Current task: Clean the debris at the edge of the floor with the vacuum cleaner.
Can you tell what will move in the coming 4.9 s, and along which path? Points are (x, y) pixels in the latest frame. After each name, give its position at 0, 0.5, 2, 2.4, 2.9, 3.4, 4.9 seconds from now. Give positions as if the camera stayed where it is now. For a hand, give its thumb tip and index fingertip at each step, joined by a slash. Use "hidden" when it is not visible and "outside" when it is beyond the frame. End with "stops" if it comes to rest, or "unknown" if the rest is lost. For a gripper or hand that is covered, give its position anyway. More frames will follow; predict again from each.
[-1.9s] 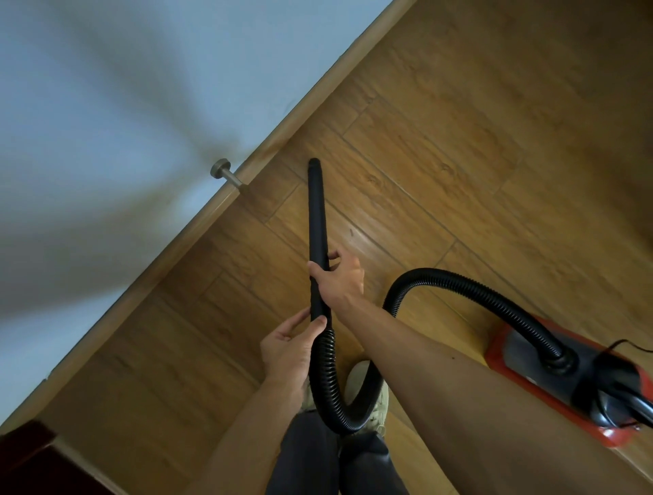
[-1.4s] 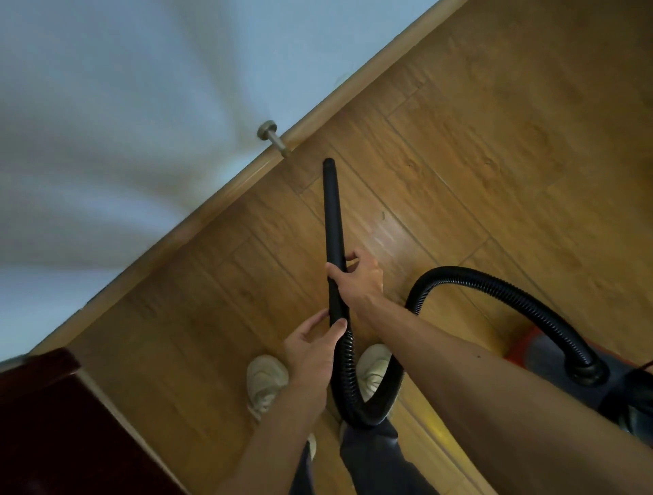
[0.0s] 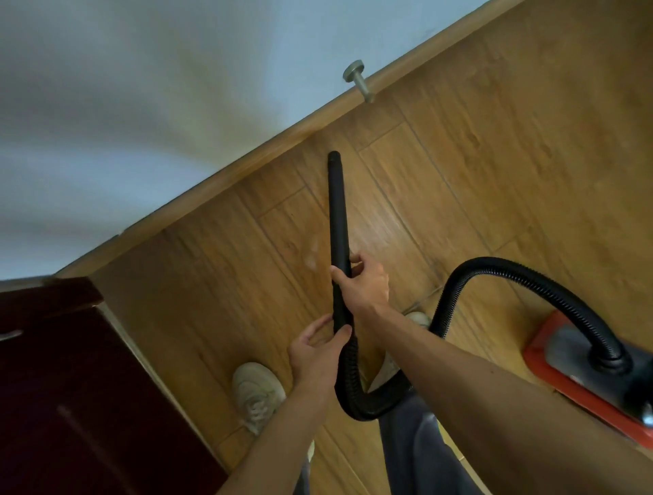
black vacuum wand with hose: (340, 243) (287, 255) (236, 312) (309, 283) (415, 251) (523, 199) outside
left hand: (353, 328)/(340, 315) (316, 342)/(304, 330) (297, 383)/(288, 370) (355, 368)/(338, 358) (429, 335)/(412, 320) (541, 274)/(523, 258) outside
right hand: (331, 264)/(347, 265) (285, 281)/(301, 272) (249, 336)/(258, 321) (313, 308)/(324, 300) (404, 272)/(416, 274) (503, 217)/(510, 223) outside

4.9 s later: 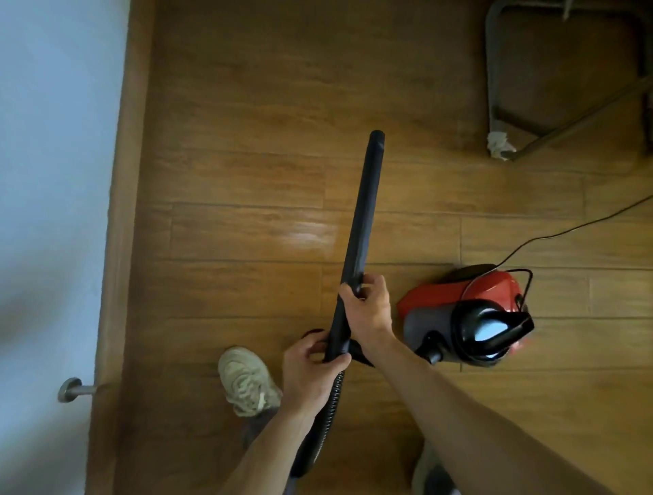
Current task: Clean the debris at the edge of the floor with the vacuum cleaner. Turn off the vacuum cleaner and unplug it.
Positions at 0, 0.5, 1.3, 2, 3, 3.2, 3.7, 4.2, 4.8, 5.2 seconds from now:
black vacuum wand with hose: (358, 245) (526, 303) (513, 362) (490, 354) (481, 361) (478, 365) (470, 371) stops
left hand: (352, 356)/(343, 339) (479, 418)/(474, 384) (490, 448)/(471, 408) (477, 423)/(461, 387) (451, 423)/(446, 403) (451, 412)/(447, 394) (526, 424)/(521, 381) (650, 445)/outside outside unknown
right hand: (344, 282)/(357, 281) (502, 349)/(510, 350) (514, 394)/(512, 394) (511, 340)/(525, 305) (483, 370)/(486, 379) (485, 383)/(490, 385) (547, 413)/(553, 402) outside outside unknown

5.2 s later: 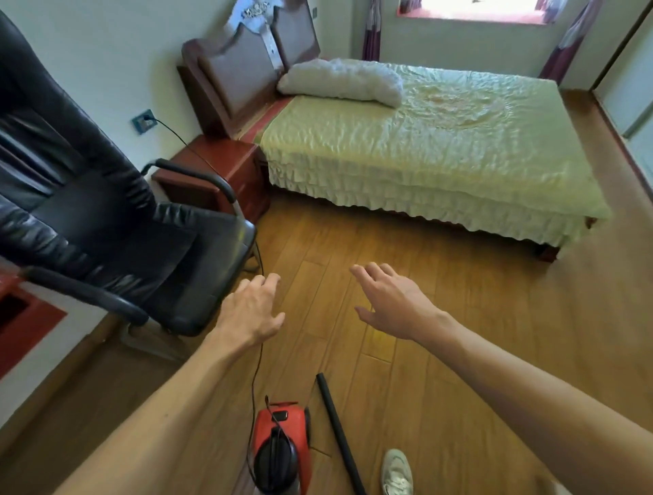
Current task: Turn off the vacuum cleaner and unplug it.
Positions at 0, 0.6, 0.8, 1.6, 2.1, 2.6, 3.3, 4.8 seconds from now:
left hand: (289, 305)/(279, 269) (366, 158)/(348, 124) (374, 137)/(356, 104) (373, 80)/(360, 56) (349, 58)/(334, 40) (322, 43)/(305, 29) (249, 58)/(230, 48) (180, 129)/(169, 133)
right hand: (352, 303)/(349, 259) (441, 135)/(439, 94) (457, 113)/(453, 76) (421, 71)/(418, 49) (386, 45)/(380, 29) (351, 31)/(340, 18) (274, 40)/(262, 30) (151, 115)/(154, 114)

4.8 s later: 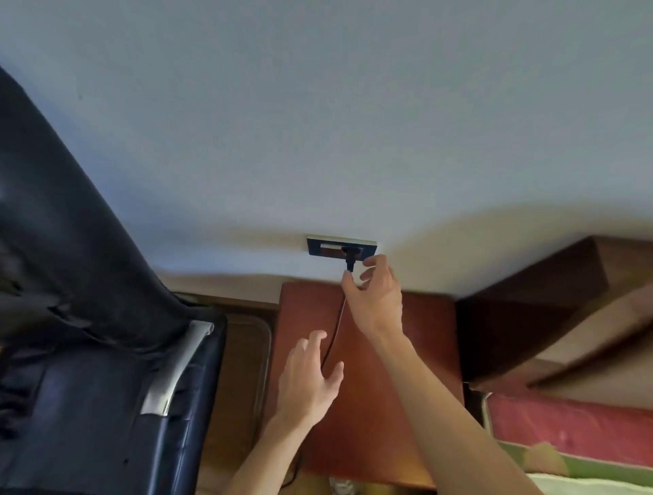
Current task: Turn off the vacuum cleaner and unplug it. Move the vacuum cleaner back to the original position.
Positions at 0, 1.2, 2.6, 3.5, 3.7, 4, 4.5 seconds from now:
black power plug with cord: (351, 254) (336, 327) outside hidden hidden outside outside
left hand: (344, 355)/(327, 327) (322, 435)/(322, 429) outside outside outside outside outside
right hand: (346, 270)/(362, 265) (329, 327)/(337, 342) outside unknown

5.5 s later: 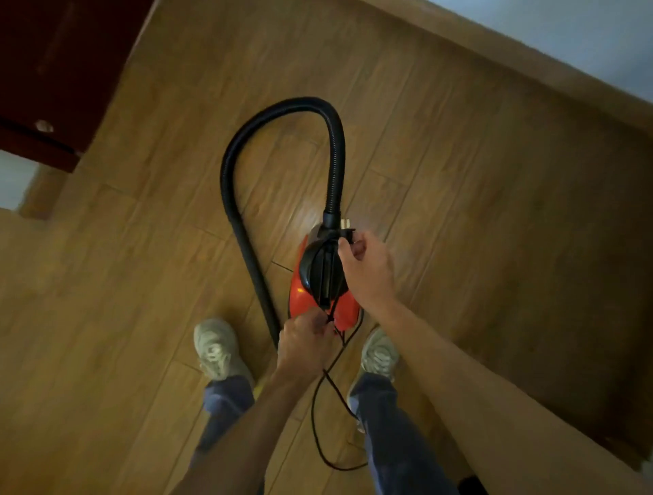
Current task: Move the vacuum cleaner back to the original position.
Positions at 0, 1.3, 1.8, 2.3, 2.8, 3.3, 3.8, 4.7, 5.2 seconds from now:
red canister vacuum cleaner: (324, 281) (324, 277) (324, 276) (297, 268) (159, 152) outside hidden hidden hidden
black vacuum wand with hose: (257, 284) (257, 284) (255, 288) (215, 303) (33, 255) outside hidden hidden hidden
black power plug with cord: (346, 235) (329, 243) (328, 241) (296, 226) (70, 17) hidden hidden hidden hidden
left hand: (329, 321)/(325, 326) (252, 268)/(244, 270) (253, 257)/(239, 250) (210, 260)/(190, 251) outside unknown
right hand: (344, 237)/(344, 243) (326, 244)/(336, 240) (325, 244)/(333, 241) (293, 227)/(299, 223) (57, 23)/(94, 24) unknown

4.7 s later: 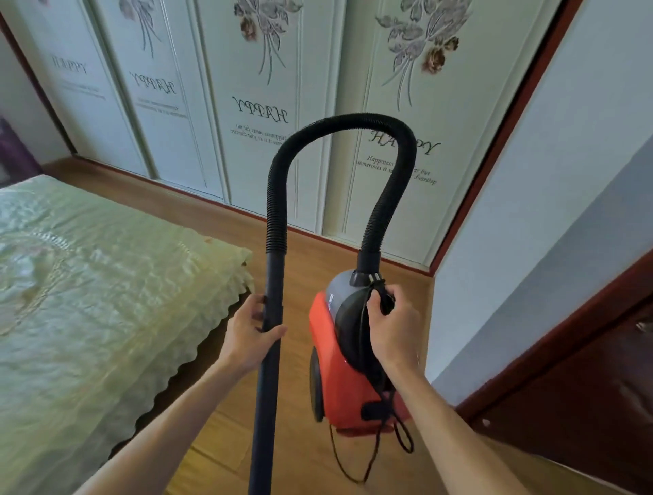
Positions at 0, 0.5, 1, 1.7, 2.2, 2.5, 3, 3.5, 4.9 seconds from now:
red canister vacuum cleaner: (352, 355) (295, 255) (267, 191) (238, 151) (246, 133) (245, 120) (215, 106) (187, 96) (96, 75)
black vacuum wand with hose: (269, 373) (235, 275) (216, 211) (205, 161) (222, 145) (222, 135) (197, 124) (171, 113) (80, 89)
black power plug with cord: (377, 289) (305, 201) (269, 149) (244, 117) (246, 105) (240, 96) (210, 85) (178, 75) (85, 58)
left hand: (287, 326)/(271, 301) (245, 243)/(231, 229) (221, 185)/(207, 174) (211, 140)/(201, 131) (222, 128)/(213, 120) (219, 118)/(208, 113) (192, 109)/(182, 106) (162, 97)/(150, 95) (71, 76)/(58, 73)
right hand: (377, 290)/(377, 289) (305, 202)/(306, 202) (268, 152)/(269, 153) (244, 119)/(245, 119) (246, 106)/(247, 107) (240, 97)/(240, 97) (210, 86)/(210, 86) (178, 76)/(178, 76) (86, 59)/(87, 60)

